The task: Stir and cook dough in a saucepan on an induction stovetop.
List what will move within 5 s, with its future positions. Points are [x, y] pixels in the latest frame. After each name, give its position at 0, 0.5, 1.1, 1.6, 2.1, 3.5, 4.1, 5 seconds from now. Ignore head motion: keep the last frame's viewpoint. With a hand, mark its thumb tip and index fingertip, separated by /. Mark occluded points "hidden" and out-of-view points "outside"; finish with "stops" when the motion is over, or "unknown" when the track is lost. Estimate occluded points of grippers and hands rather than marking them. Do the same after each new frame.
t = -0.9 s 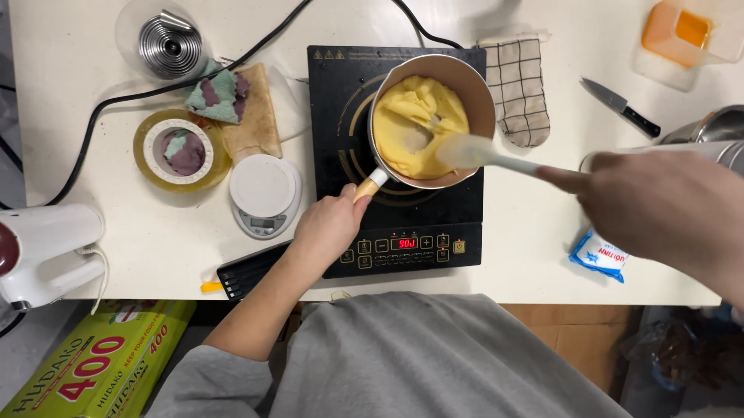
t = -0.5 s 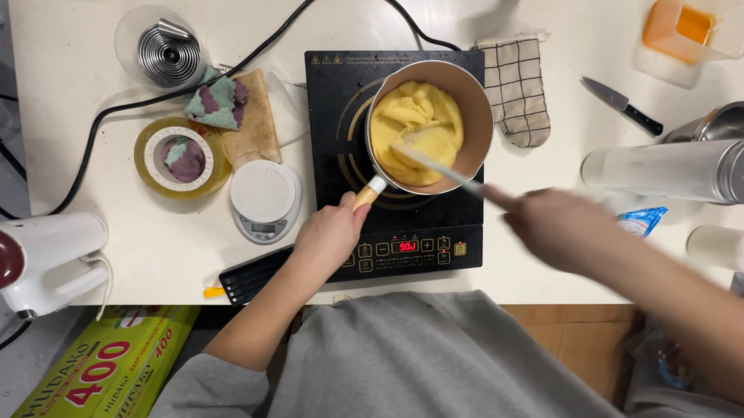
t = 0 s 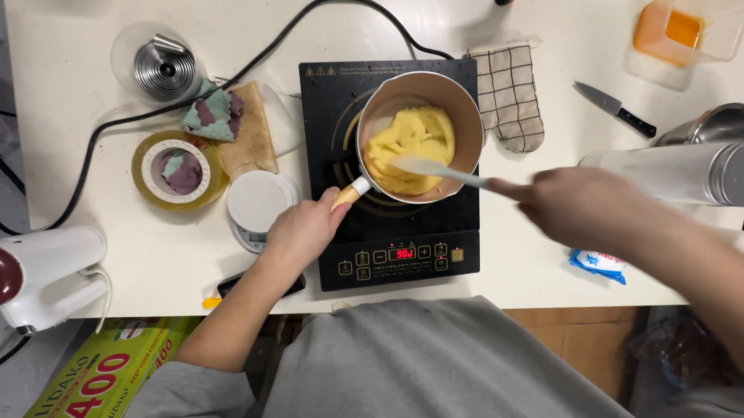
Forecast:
saucepan with wooden handle: [420, 137] [423, 139] [411, 133] [406, 125] [412, 128] [412, 165] [410, 159] [414, 167]
pale silicone spatula: [459, 176] [494, 134] [503, 182] [491, 153] [500, 133] [493, 138] [431, 199] [464, 219]
yellow dough: [409, 149] [412, 151] [393, 148] [388, 124] [396, 136] [396, 174] [388, 156] [406, 176]
left hand: [347, 208]/[334, 197] [354, 214]/[341, 205] [350, 211]/[336, 201] [349, 210]/[333, 202] [377, 233]/[378, 208] [359, 250]/[356, 255] [373, 245]/[364, 254] [373, 249]/[364, 259]
right hand: [521, 210]/[486, 180] [560, 181]/[526, 142] [581, 213]/[557, 185] [558, 180]/[535, 162] [562, 186]/[546, 158] [557, 183]/[536, 148] [468, 221]/[458, 207] [512, 261]/[503, 252]

